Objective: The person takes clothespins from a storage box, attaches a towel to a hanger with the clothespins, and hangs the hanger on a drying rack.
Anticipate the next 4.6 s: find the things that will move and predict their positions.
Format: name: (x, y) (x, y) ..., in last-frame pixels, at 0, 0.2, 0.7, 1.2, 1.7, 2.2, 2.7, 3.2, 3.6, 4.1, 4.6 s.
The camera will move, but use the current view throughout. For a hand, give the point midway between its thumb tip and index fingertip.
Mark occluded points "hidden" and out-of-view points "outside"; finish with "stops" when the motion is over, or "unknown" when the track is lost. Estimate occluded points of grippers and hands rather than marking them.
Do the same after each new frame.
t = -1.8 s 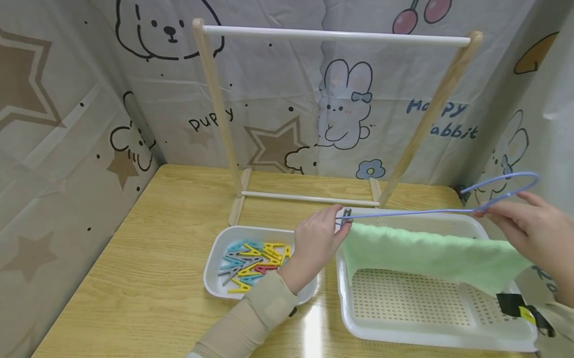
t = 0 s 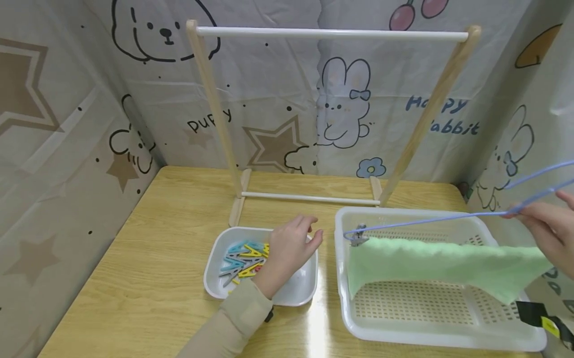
blue wire hanger: (504, 214) (507, 218) (500, 237) (491, 243) (484, 243) (470, 233) (451, 219) (442, 210) (441, 206) (438, 204) (437, 202)
green towel: (446, 263) (447, 266) (445, 281) (440, 287) (437, 288) (432, 287) (425, 283) stops
gray clothespin: (358, 236) (359, 241) (358, 264) (356, 270) (352, 270) (348, 256) (343, 240) stops
left hand: (312, 223) (311, 224) (307, 230) (296, 236) (285, 239) (272, 240) (265, 241) (258, 243) (251, 244) (239, 250) (231, 256)
right hand: (499, 210) (500, 215) (494, 232) (486, 238) (479, 241) (461, 235) (442, 219) (434, 212) (436, 209) (434, 207) (432, 204)

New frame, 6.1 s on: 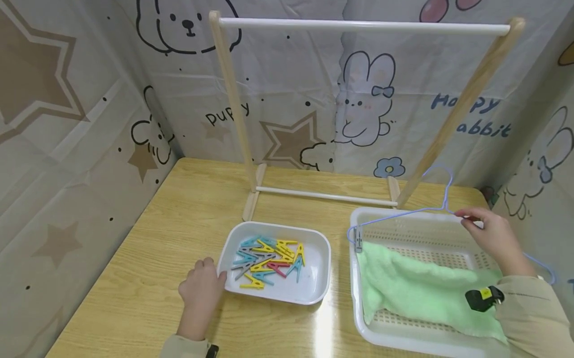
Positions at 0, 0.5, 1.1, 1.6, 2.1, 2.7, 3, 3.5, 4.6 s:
blue wire hanger: (445, 210) (439, 220) stops
green towel: (445, 294) (445, 296) (444, 295) (446, 296) (432, 294) stops
right hand: (447, 216) (440, 225) (441, 224) (440, 219) (425, 216) (410, 211) (404, 210) (394, 209) (365, 214)

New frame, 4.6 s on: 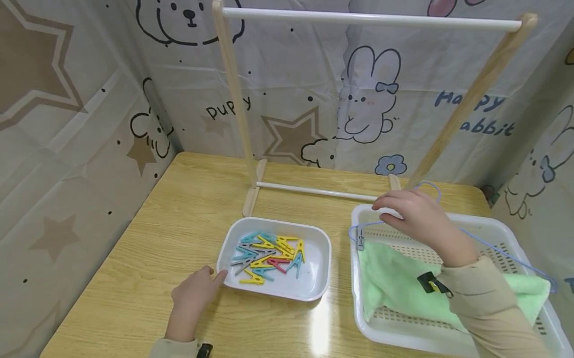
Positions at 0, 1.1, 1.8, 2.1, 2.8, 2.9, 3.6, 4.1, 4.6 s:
right hand: (368, 212) (342, 223) (327, 231) (319, 236) (301, 252) (299, 253) (289, 259) (283, 265) (286, 266)

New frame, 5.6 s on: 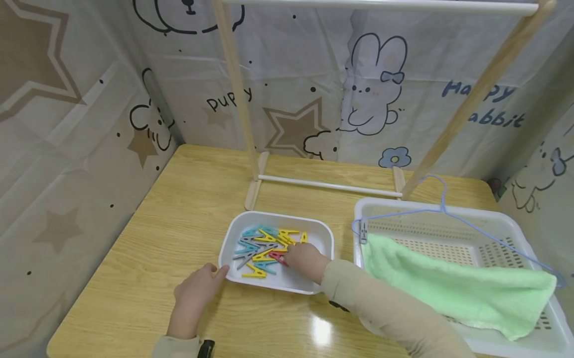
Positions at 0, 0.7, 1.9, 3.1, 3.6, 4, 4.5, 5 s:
yellow clothespin: (304, 238) (319, 245) (318, 246) hidden hidden hidden (318, 252) (318, 252)
right hand: (289, 260) (295, 264) (285, 260) (286, 249) (284, 245) (288, 240) (303, 232) (318, 228)

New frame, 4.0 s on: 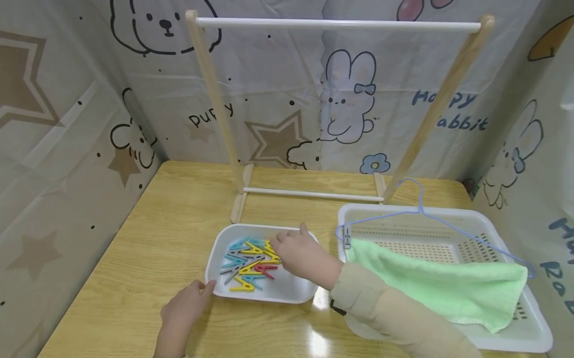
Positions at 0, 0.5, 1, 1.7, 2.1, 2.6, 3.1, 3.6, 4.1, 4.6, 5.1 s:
blue clothespin: hidden hidden (307, 243) (324, 237) (333, 233) (347, 226) (357, 223) (368, 220) (373, 222) (378, 223) (390, 222)
right hand: (274, 250) (288, 240) (302, 235) (317, 229) (326, 227) (340, 223) (347, 220) (356, 219) (361, 220) (366, 221) (376, 220)

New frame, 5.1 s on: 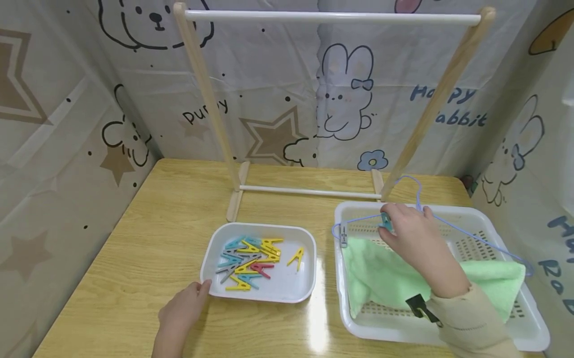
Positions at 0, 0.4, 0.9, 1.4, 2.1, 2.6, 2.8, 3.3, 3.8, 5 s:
blue clothespin: (387, 221) (393, 219) (407, 220) (415, 222) (423, 227) (431, 230) (438, 233) (447, 238) (458, 242) (478, 249)
right hand: (373, 219) (379, 220) (393, 220) (403, 222) (410, 226) (418, 230) (425, 233) (433, 238) (443, 241) (462, 245)

